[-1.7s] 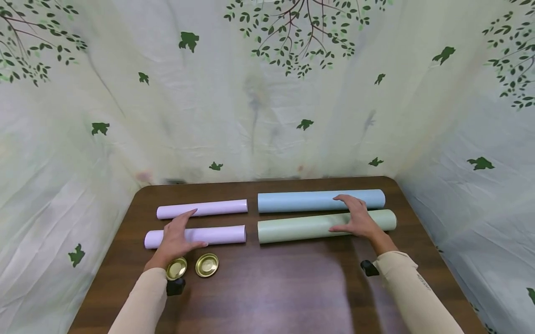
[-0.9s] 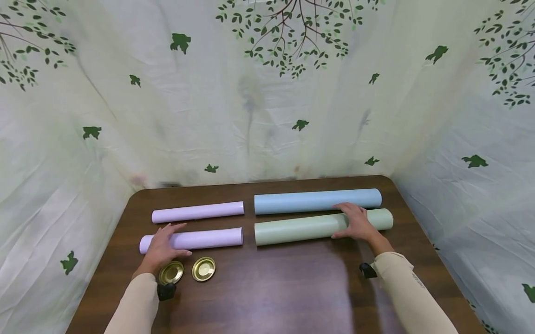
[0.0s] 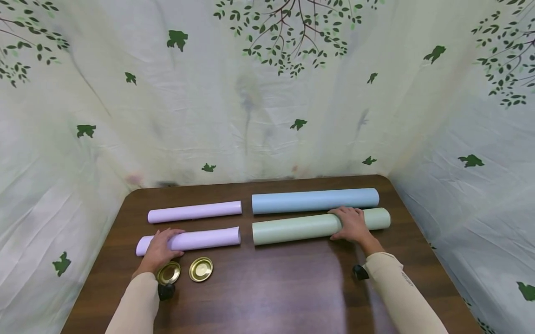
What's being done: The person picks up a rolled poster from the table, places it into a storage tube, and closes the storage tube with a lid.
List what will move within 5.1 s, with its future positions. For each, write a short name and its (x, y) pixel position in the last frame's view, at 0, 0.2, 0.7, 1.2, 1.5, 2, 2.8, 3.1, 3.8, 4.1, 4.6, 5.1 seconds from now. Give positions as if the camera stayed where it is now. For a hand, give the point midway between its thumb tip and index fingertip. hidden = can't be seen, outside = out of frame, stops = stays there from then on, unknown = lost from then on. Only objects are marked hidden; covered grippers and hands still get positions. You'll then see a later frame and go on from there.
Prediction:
rolled lavender poster: (189, 241) (188, 242) (188, 241) (186, 237) (183, 236) (177, 237) (179, 233) (180, 231) (184, 228) (186, 228) (186, 227) (192, 227)
light green storage tube: (322, 226) (322, 226) (321, 226) (322, 226) (322, 225) (322, 226) (324, 218) (326, 216) (324, 214) stops
left hand: (175, 242) (176, 242) (176, 241) (173, 239) (170, 238) (166, 238) (166, 235) (166, 233) (170, 230) (171, 230) (173, 228) (179, 227)
right hand: (321, 225) (322, 225) (322, 225) (323, 224) (323, 224) (323, 224) (326, 217) (327, 214) stops

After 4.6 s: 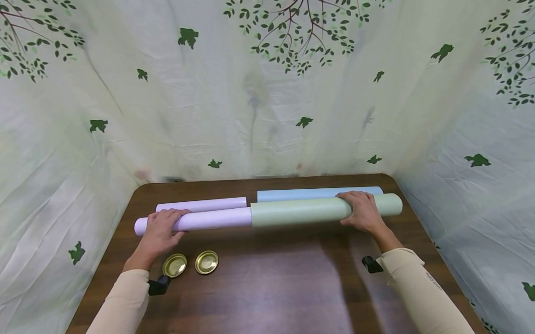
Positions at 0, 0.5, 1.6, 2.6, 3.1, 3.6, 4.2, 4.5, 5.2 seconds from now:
rolled lavender poster: (194, 221) (199, 221) (216, 218) (230, 218) stops
light green storage tube: (327, 210) (326, 209) (321, 207) (318, 207) stops
left hand: (181, 222) (187, 221) (202, 219) (217, 218) (222, 217) (225, 217) (227, 217) (226, 217) (208, 212)
right hand: (330, 209) (329, 209) (325, 207) (321, 208) stops

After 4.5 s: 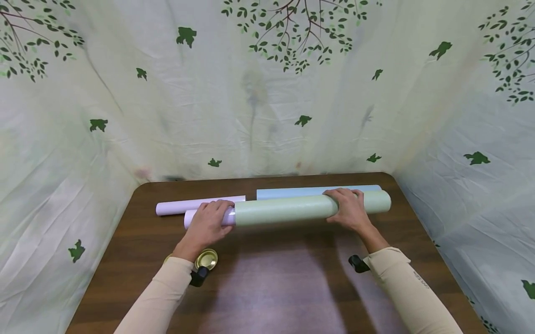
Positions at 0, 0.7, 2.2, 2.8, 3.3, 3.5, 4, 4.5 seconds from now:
left hand: (225, 215) (207, 210) (185, 213) (200, 214) (210, 215) (213, 215) (217, 213) (219, 213)

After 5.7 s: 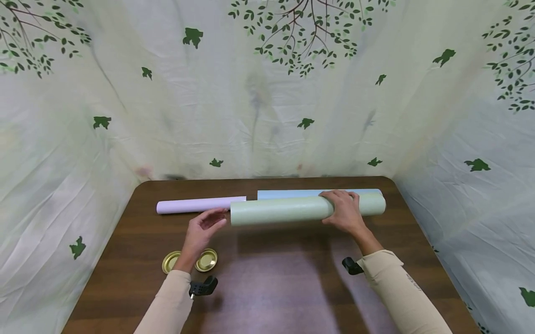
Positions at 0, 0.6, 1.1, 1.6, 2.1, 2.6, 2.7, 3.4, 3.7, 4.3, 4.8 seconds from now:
round gold metal lid: (206, 260) (206, 260) (207, 259) (209, 260) (209, 260) (212, 253) (213, 250) (219, 236) (221, 225) (222, 214) (225, 211)
left hand: (217, 215) (205, 245) (207, 256) (206, 257) (206, 259) (209, 252) (210, 249) (216, 233) (216, 225) (216, 214) (220, 212)

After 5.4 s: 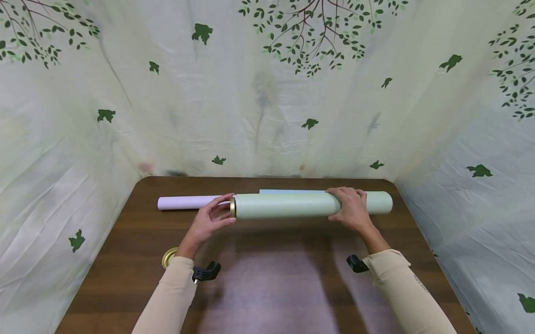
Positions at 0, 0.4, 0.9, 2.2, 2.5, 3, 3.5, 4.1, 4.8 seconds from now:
light green storage tube: (313, 204) (313, 204) (313, 204) (311, 210) (310, 211) (310, 210) (310, 212) stops
left hand: (226, 208) (227, 207) (227, 207) (227, 212) (227, 214) (228, 213) (229, 214) (237, 215) (244, 216)
right hand: (319, 205) (319, 204) (318, 204) (316, 210) (315, 211) (315, 210) (315, 212) (314, 213) (309, 215)

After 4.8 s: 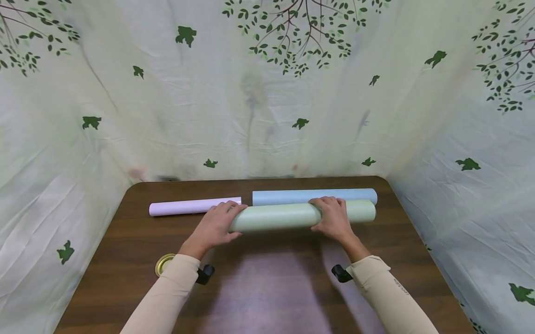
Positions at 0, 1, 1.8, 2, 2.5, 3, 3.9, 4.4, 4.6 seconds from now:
light green storage tube: (300, 215) (285, 229) (280, 234) stops
left hand: (236, 219) (225, 234) (222, 238) (223, 236) (225, 236) (213, 217) (189, 206) stops
right hand: (302, 215) (287, 229) (283, 234) (282, 234) (281, 233) (297, 212) (319, 197) stops

